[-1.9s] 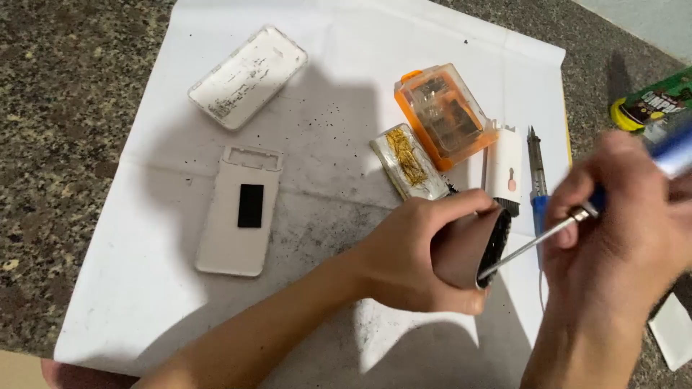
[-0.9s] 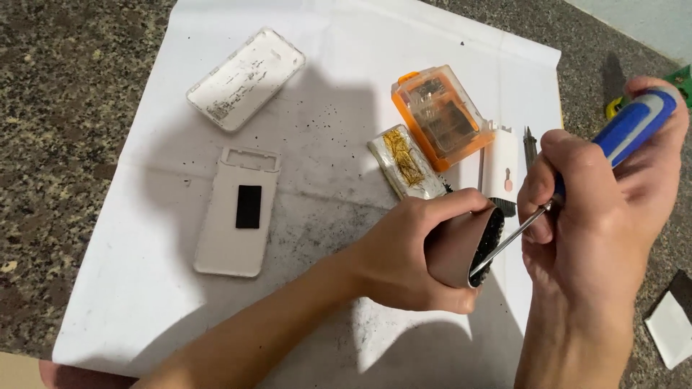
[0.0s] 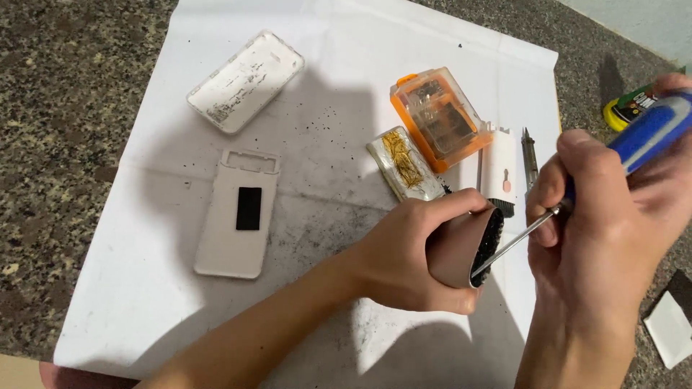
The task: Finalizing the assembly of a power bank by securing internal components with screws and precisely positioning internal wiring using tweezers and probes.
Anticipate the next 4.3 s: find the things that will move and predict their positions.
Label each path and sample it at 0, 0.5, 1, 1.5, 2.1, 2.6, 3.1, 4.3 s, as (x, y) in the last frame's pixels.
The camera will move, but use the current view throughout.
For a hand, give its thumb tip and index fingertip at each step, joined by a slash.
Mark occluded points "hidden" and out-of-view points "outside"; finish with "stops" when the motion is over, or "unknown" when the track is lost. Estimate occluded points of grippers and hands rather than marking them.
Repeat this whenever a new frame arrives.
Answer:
pink Samsung power bank: (465, 249) (464, 248) (464, 250) (463, 248) (458, 230) (452, 199) (445, 192) (449, 187)
blue-handled screwdriver: (580, 190) (558, 186) (542, 191) (534, 190) (535, 174) (536, 213) (520, 214) (496, 213)
left hand: (476, 300)/(485, 244) (470, 298)/(482, 241) (468, 300)/(485, 240) (472, 299)/(480, 241) (472, 282)/(496, 231) (463, 251)/(460, 154) (451, 233)/(428, 173) (457, 239)/(434, 157)
right hand: (574, 134)/(643, 85) (544, 136)/(597, 100) (527, 145)/(570, 110) (516, 143)/(557, 112) (532, 128)/(584, 97) (518, 237)/(534, 234) (499, 221)/(523, 239) (487, 234)/(502, 257)

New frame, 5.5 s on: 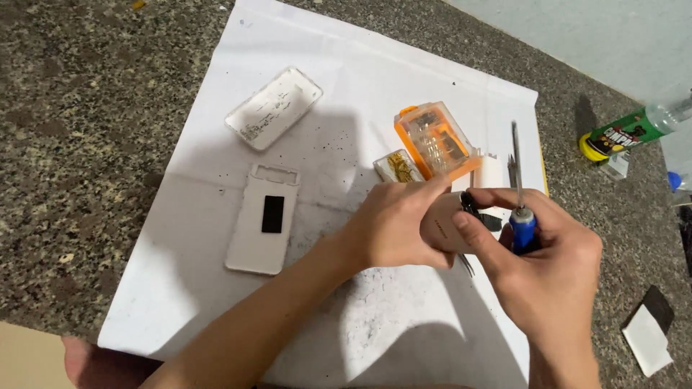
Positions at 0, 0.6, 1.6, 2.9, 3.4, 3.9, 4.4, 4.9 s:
pink Samsung power bank: (448, 223) (438, 193) (447, 229) (449, 208) (459, 223) (464, 228) (461, 248) (464, 243)
blue-handled screwdriver: (521, 214) (531, 228) (546, 267) (464, 271) stops
metal tweezers: (467, 265) (467, 265) (467, 265) hidden (545, 242) (542, 241) (518, 230) (539, 270)
left hand: (448, 254)/(469, 162) (442, 226)/(431, 167) (433, 254)/(443, 201) (460, 239)/(445, 180) (468, 247)/(447, 206) (469, 252)/(450, 210) (456, 256)/(451, 223) (453, 253)/(451, 215)
right hand: (464, 216)/(476, 201) (502, 228)/(494, 218) (522, 254)/(517, 234) (463, 255)/(468, 254) (531, 237)/(540, 227) (534, 229)/(537, 229) (517, 229)/(512, 225) (524, 257)/(540, 261)

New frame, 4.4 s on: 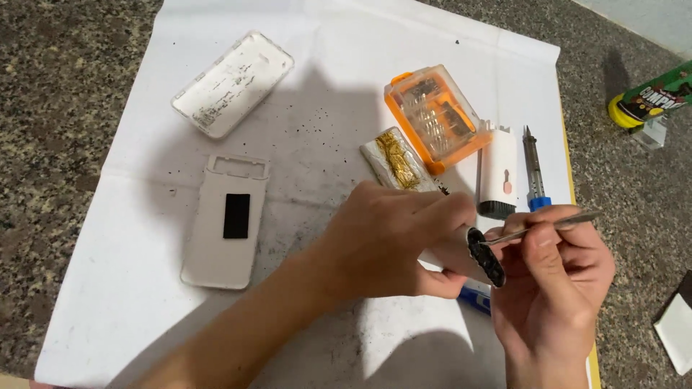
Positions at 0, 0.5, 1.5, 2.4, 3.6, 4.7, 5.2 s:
pink Samsung power bank: (465, 255) (468, 248) (461, 268) (462, 269) (460, 266) (462, 264) (459, 255)
metal tweezers: (538, 229) (567, 292) (554, 234) (552, 233) (597, 262) (580, 253) (589, 262)
left hand: (459, 263)/(450, 226) (456, 258)/(451, 215) (447, 289)/(458, 233) (447, 295)/(460, 234) (451, 301)/(464, 233) (449, 299)/(460, 232) (450, 294)/(463, 220)
right hand: (538, 230)/(532, 222) (550, 273)/(570, 276) (548, 230)/(536, 232) (540, 234)/(533, 232) (553, 256)/(562, 255) (540, 236)/(567, 241) (548, 250)/(558, 249)

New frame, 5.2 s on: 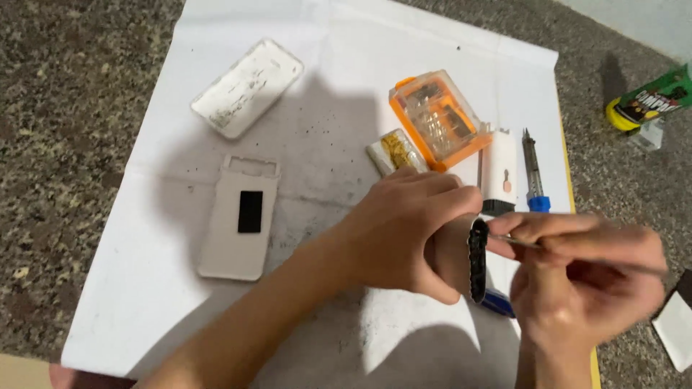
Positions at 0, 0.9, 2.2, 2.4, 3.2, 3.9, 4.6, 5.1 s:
pink Samsung power bank: (458, 256) (458, 260) (474, 250) (474, 251) (476, 243) (475, 246) (465, 225) (442, 214)
metal tweezers: (577, 257) (571, 242) (587, 295) (579, 300) (522, 279) (497, 265) (602, 279) (571, 242)
left hand: (450, 294)/(463, 221) (449, 296)/(456, 230) (465, 248)/(456, 226) (464, 244)/(453, 228) (464, 257)/(450, 219) (462, 255)/(451, 222) (479, 250)/(451, 198) (503, 235)/(482, 199)
right hand: (543, 250)/(553, 250) (534, 232)/(559, 238) (564, 283)/(575, 270) (552, 291)/(568, 278) (523, 291)/(526, 279) (500, 303)/(516, 288) (582, 263)/(597, 267) (562, 236)/(570, 237)

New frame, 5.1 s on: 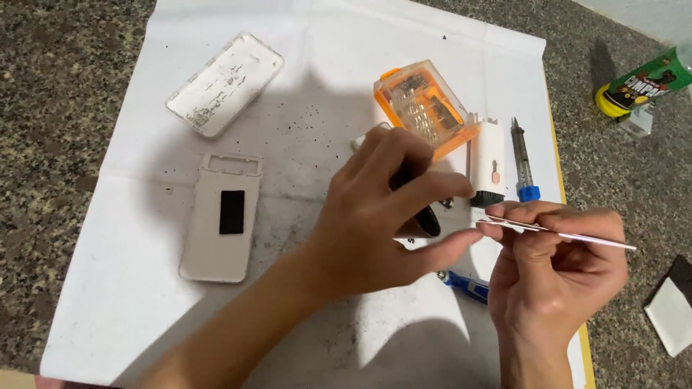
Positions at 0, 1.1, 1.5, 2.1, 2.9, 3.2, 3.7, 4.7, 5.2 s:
pink Samsung power bank: hidden hidden hidden (316, 257) (302, 199) stops
blue-handled screwdriver: (454, 280) (454, 280) (454, 280) (454, 280) (454, 280) (459, 267) (465, 251) (474, 250) (458, 257)
metal tweezers: (556, 232) (537, 219) (544, 202) (480, 206) (459, 229) (467, 220) (492, 206) (500, 206) (494, 211)
left hand: (485, 228)/(461, 192) (476, 216)/(464, 206) (462, 199)/(439, 184) (354, 175)/(325, 131) (404, 246)/(390, 248) (420, 231)/(416, 229) (448, 248)/(419, 254) (452, 248)/(447, 240) (448, 219)/(444, 234)
right hand: (546, 227)/(555, 227) (510, 225)/(531, 215) (534, 197)/(539, 196) (450, 219)/(452, 215) (434, 248)/(438, 256) (443, 236)/(444, 240) (460, 224)/(469, 218) (470, 219)/(479, 215) (455, 227)/(465, 226)

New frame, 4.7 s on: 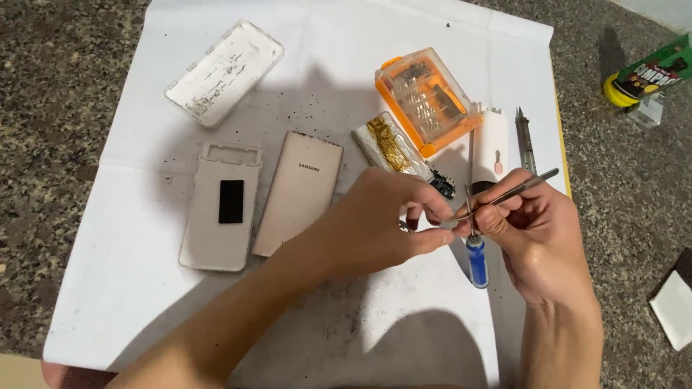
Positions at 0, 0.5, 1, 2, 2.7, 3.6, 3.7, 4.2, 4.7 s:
blue-handled screwdriver: (474, 238) (457, 242) (450, 237) (450, 231) (454, 231) (449, 231) stops
metal tweezers: (504, 197) (498, 201) (562, 203) (506, 205) (505, 201) (498, 196) stops
left hand: (453, 239)/(448, 230) (450, 209)/(445, 224) (431, 213)/(421, 218) (443, 206)/(437, 211) (445, 224)/(443, 227) (423, 219)/(411, 235) (426, 224)/(409, 235) (425, 228)/(417, 233) (421, 223)/(420, 227)
right hand: (473, 210)/(482, 206) (457, 218)/(467, 217) (519, 203)/(532, 202) (471, 217)/(479, 207) (468, 210)/(477, 208) (460, 203)/(468, 203) (458, 205)/(466, 203) stops

